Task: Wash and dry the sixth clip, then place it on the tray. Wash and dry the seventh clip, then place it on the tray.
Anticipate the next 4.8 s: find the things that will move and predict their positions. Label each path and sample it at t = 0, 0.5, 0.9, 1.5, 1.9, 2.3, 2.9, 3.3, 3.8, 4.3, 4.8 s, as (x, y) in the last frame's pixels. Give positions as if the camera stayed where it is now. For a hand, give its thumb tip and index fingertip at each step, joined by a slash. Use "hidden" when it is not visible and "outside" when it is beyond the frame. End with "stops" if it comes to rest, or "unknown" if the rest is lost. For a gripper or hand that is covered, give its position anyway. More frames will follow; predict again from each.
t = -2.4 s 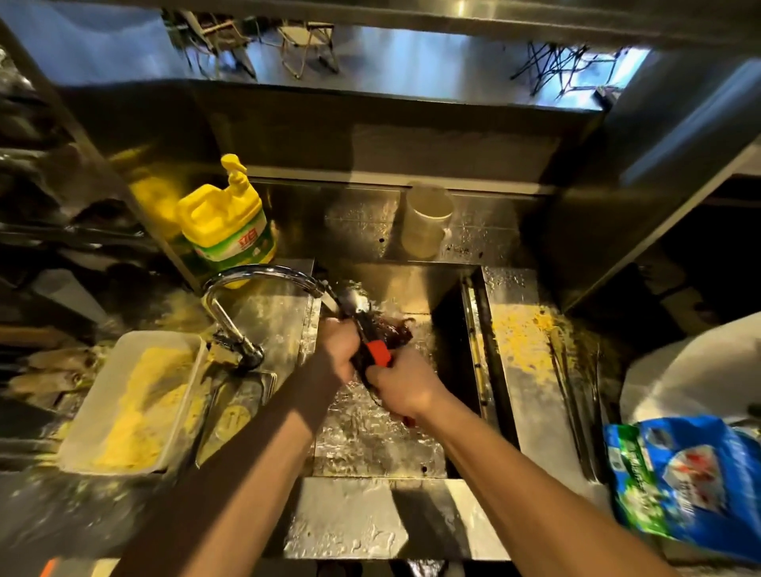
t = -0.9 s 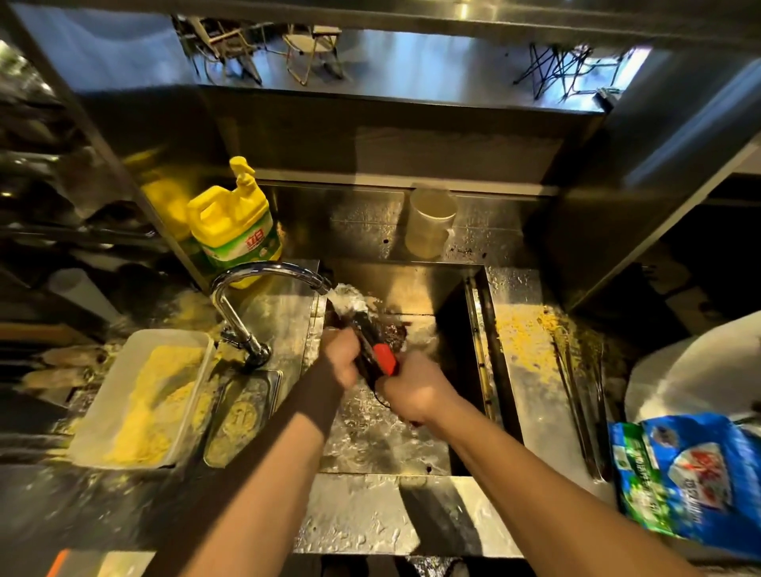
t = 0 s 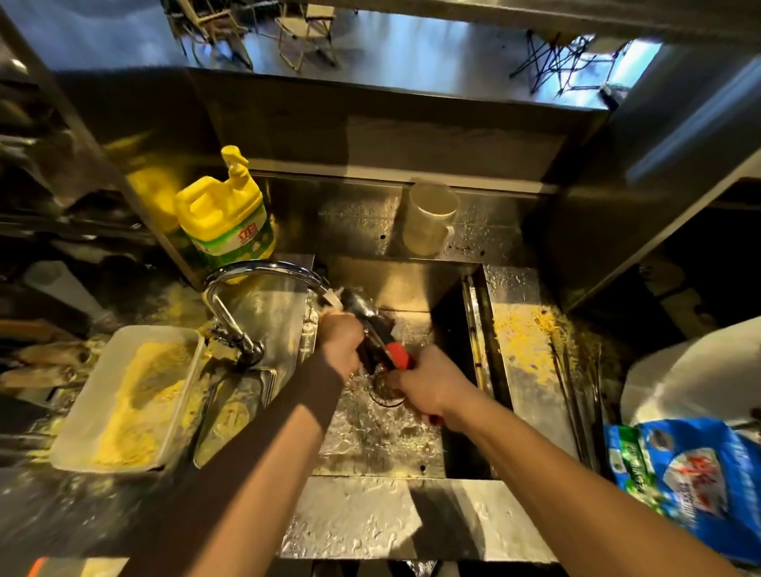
red-handled metal tongs: (390, 347) (429, 355) (457, 353) outside outside hidden hidden hidden hidden hidden hidden
dark brown cloth: (369, 351) (325, 328) (375, 392) (607, 439) outside outside outside outside outside outside (737, 566)
left hand: (354, 328)/(363, 316) (323, 313)/(318, 320) (363, 367)/(369, 371) (612, 392)/(612, 393) outside outside outside outside outside outside (735, 530)/(745, 531)
right hand: (385, 375)/(384, 376) (425, 394)/(428, 401) (449, 390)/(450, 396) (738, 490)/(743, 489) outside outside unknown

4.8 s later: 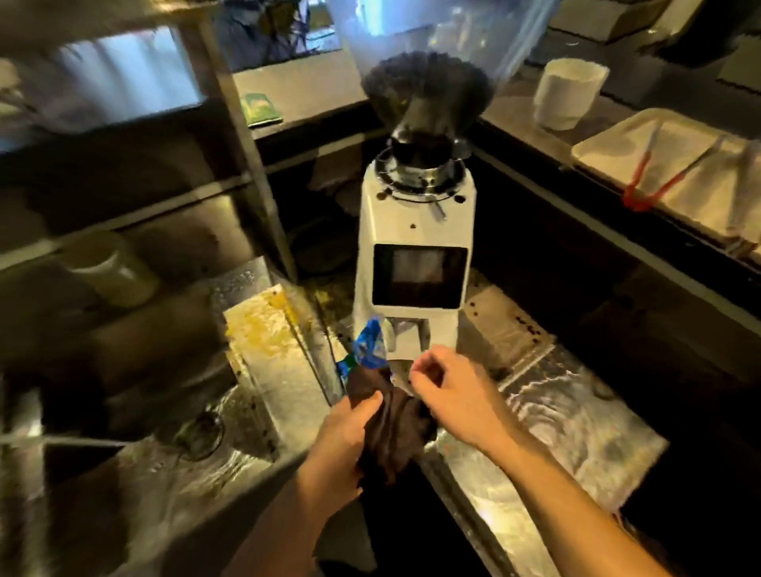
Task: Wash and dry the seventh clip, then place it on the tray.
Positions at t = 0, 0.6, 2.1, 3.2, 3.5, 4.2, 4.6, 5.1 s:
perforated steel tongs: (319, 357) (309, 339) (245, 362) (99, 431) (102, 440) (127, 446) (142, 407) (133, 427)
dark brown cloth: (392, 426) (267, 451) (146, 471) (84, 418) (75, 416) (36, 452) (19, 459) (28, 469)
left hand: (382, 400)/(394, 395) (258, 427)/(286, 421) (124, 438)/(132, 438) (35, 439)/(54, 427) (25, 434)/(44, 420) outside/(17, 433) outside/(18, 432) outside/(31, 434)
right hand: (413, 375)/(413, 378) (286, 364)/(295, 360) (210, 403)/(223, 382) (3, 517)/(0, 518) (7, 511)/(2, 507) (17, 528)/(36, 518) (41, 494)/(83, 437) (18, 523)/(27, 497)

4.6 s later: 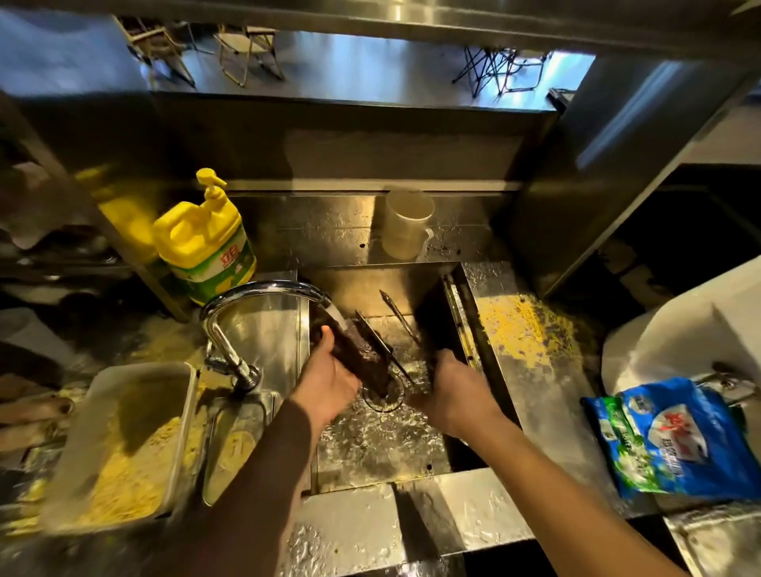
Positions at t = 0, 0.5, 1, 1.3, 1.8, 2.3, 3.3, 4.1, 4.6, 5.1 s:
perforated steel tongs: (404, 351) (407, 367) (388, 365) (388, 352) (386, 359) (397, 363) outside hidden hidden hidden
dark brown cloth: (357, 355) (365, 367) (364, 355) (389, 338) (373, 345) (356, 353) (624, 438) outside outside outside
left hand: (332, 327)/(358, 332) (353, 336)/(371, 339) (353, 345)/(358, 335) (352, 331)/(353, 323) (353, 333)/(351, 325) (337, 321)/(346, 326) (632, 406)/(620, 398) outside outside outside
right hand: (405, 398)/(433, 366) (406, 416)/(401, 396) (404, 406)/(397, 406) (397, 395)/(399, 402) (401, 392)/(398, 396) (415, 399)/(418, 406) outside unknown

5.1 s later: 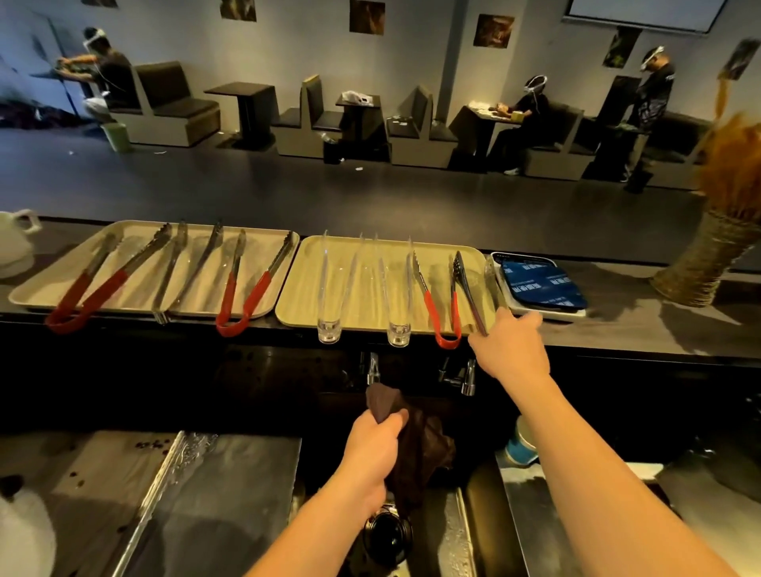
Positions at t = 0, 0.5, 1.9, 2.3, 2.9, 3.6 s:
perforated steel tongs: (485, 303) (476, 286) hidden hidden hidden hidden
right hand: (474, 330)/(498, 326) (459, 313)/(465, 311) unknown

